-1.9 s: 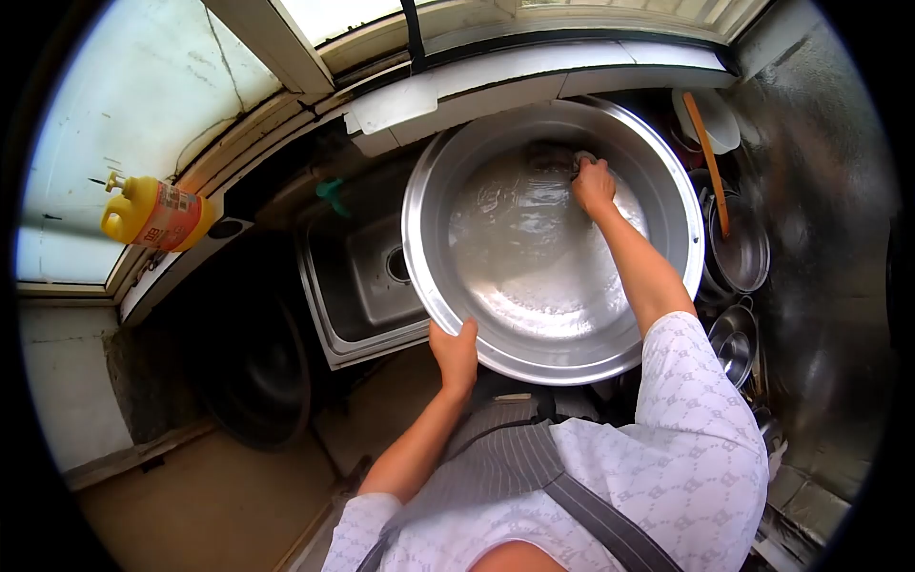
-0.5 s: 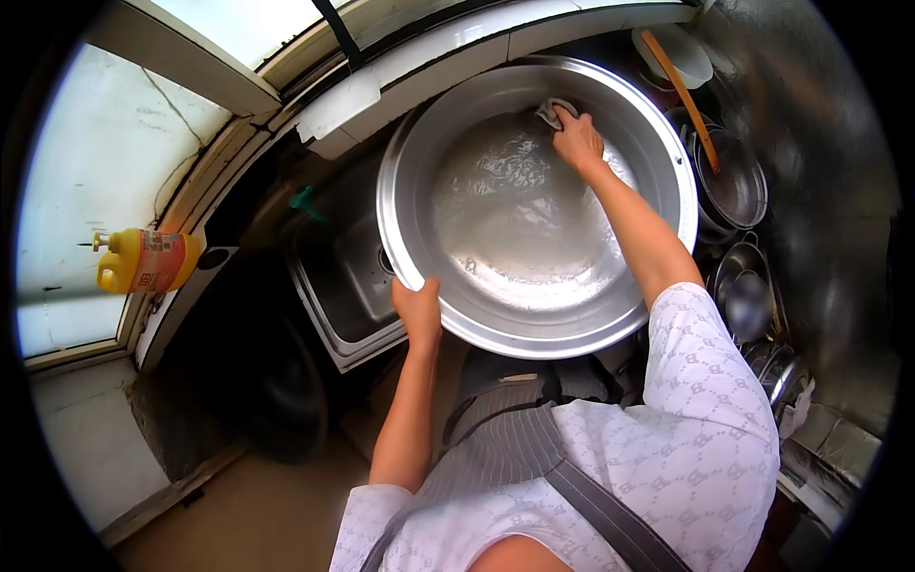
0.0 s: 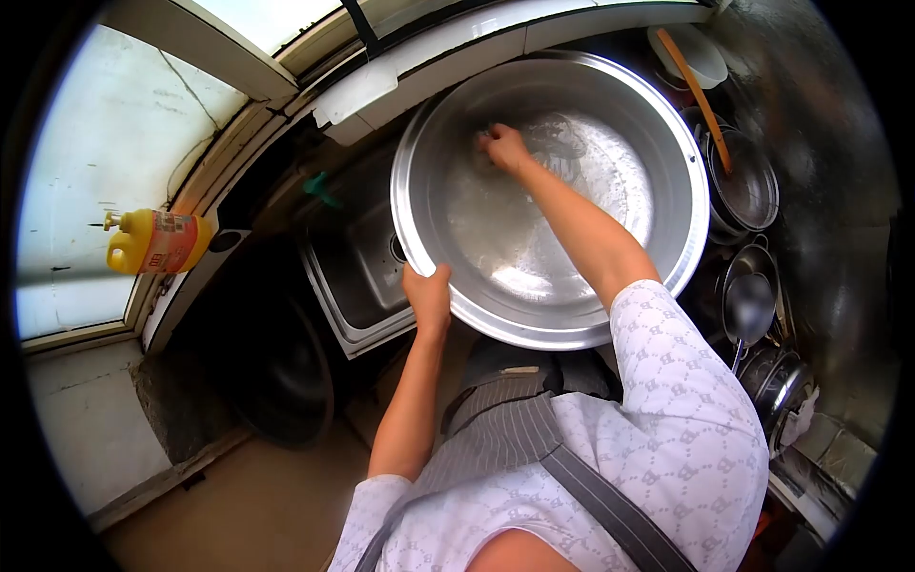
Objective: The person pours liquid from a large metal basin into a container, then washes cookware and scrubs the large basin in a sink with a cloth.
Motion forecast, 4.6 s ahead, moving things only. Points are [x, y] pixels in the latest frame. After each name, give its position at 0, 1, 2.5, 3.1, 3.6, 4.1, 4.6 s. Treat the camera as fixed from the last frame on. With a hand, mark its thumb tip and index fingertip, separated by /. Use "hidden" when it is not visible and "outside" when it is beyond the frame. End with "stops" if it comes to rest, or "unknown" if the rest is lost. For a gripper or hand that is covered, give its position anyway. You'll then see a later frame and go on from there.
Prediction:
gray dishcloth: [485, 143] [406, 173] [510, 220] [415, 168] [435, 122] [418, 148] [443, 116]
right hand: [480, 138]/[486, 136] [408, 182]/[415, 169] [514, 250]/[517, 244] [426, 167]/[429, 160] [435, 130]/[442, 124] [428, 151]/[430, 143] [447, 102]/[460, 103]

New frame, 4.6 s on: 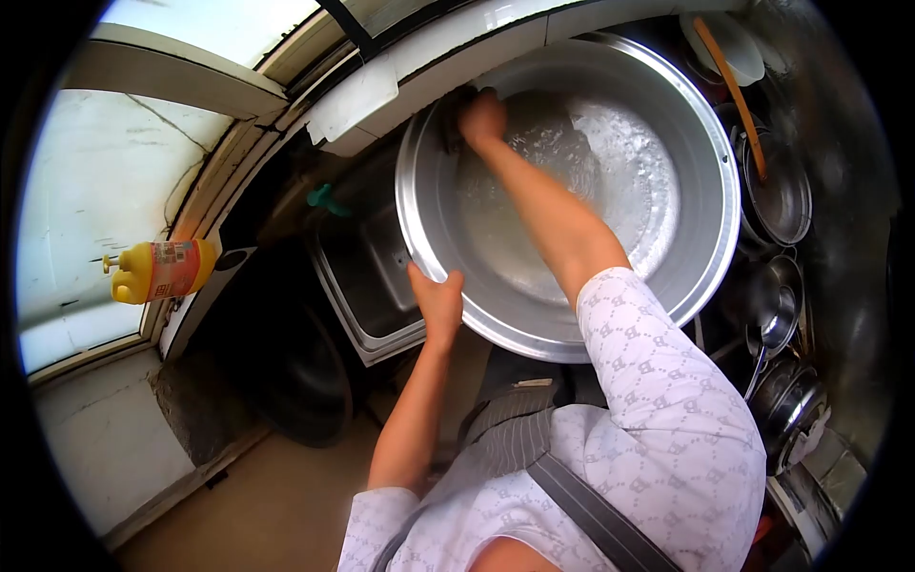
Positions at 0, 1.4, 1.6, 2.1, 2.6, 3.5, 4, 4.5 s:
large metal basin: [569, 197] [558, 210] [556, 208] [562, 202] [557, 215] [565, 209] [563, 215] [555, 203]
gray dishcloth: [455, 114] [431, 271] [394, 184] [544, 154] [407, 233] [519, 70] [528, 117] [426, 205]
left hand: [453, 273]/[434, 256] [400, 272]/[433, 252] [425, 263]/[438, 263] [421, 159]/[408, 148] [438, 260]/[429, 252] [448, 280]/[438, 272] [470, 310]/[457, 302] [427, 255]/[415, 240]
right hand: [459, 100]/[474, 99] [439, 280]/[421, 271] [398, 190]/[383, 183] [561, 142]/[555, 132] [430, 246]/[419, 224] [522, 80]/[519, 65] [517, 137]/[523, 130] [440, 239]/[429, 232]

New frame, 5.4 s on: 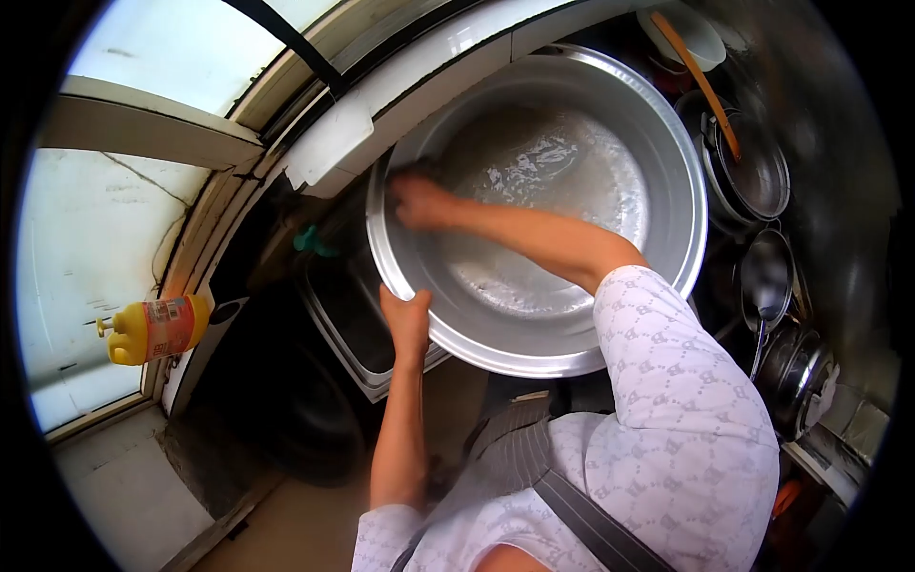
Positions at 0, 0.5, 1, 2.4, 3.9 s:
gray dishcloth: [405, 177] [523, 85] [453, 110] [515, 221] [432, 132]
right hand: [402, 208]/[394, 197] [525, 91]/[529, 80] [458, 111]/[455, 100] [542, 196]/[544, 179] [428, 134]/[429, 124]

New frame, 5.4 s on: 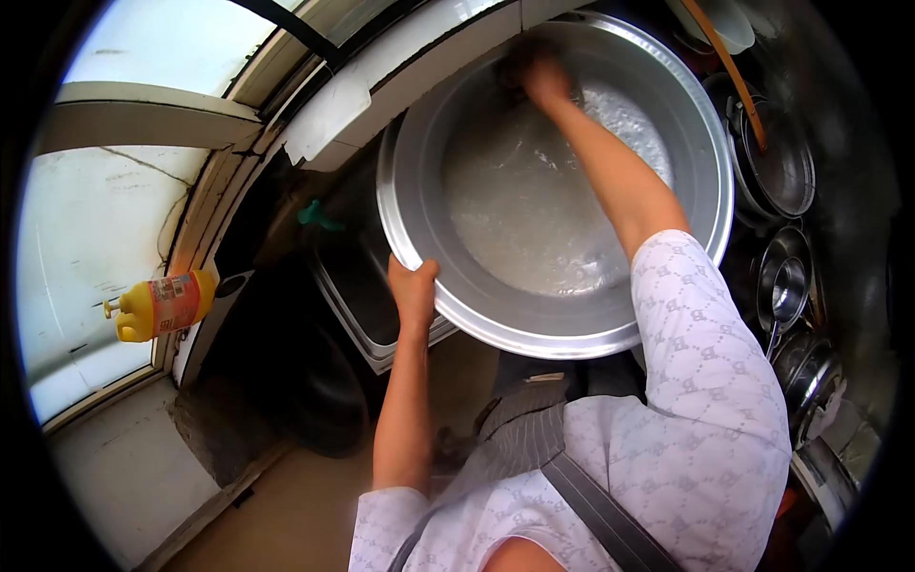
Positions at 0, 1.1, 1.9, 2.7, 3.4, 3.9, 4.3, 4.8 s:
large metal basin: [558, 186] [545, 203] [544, 198] [541, 219] [557, 212] [559, 213] [559, 208] [542, 201]
gray dishcloth: [520, 66] [576, 293] [458, 233] [411, 246] [491, 68] [540, 122] [415, 193] [452, 95]
left hand: [431, 264]/[420, 244] [386, 245]/[411, 234] [428, 255]/[422, 246] [434, 283]/[422, 264] [455, 314]/[442, 301] [413, 230]/[398, 220] [430, 269]/[419, 256] [436, 281]/[423, 261]
right hand: [519, 65]/[534, 57] [616, 312]/[603, 303] [477, 251]/[453, 242] [434, 259]/[412, 247] [485, 81]/[490, 56] [547, 139]/[536, 123] [425, 208]/[421, 190] [446, 90]/[456, 85]

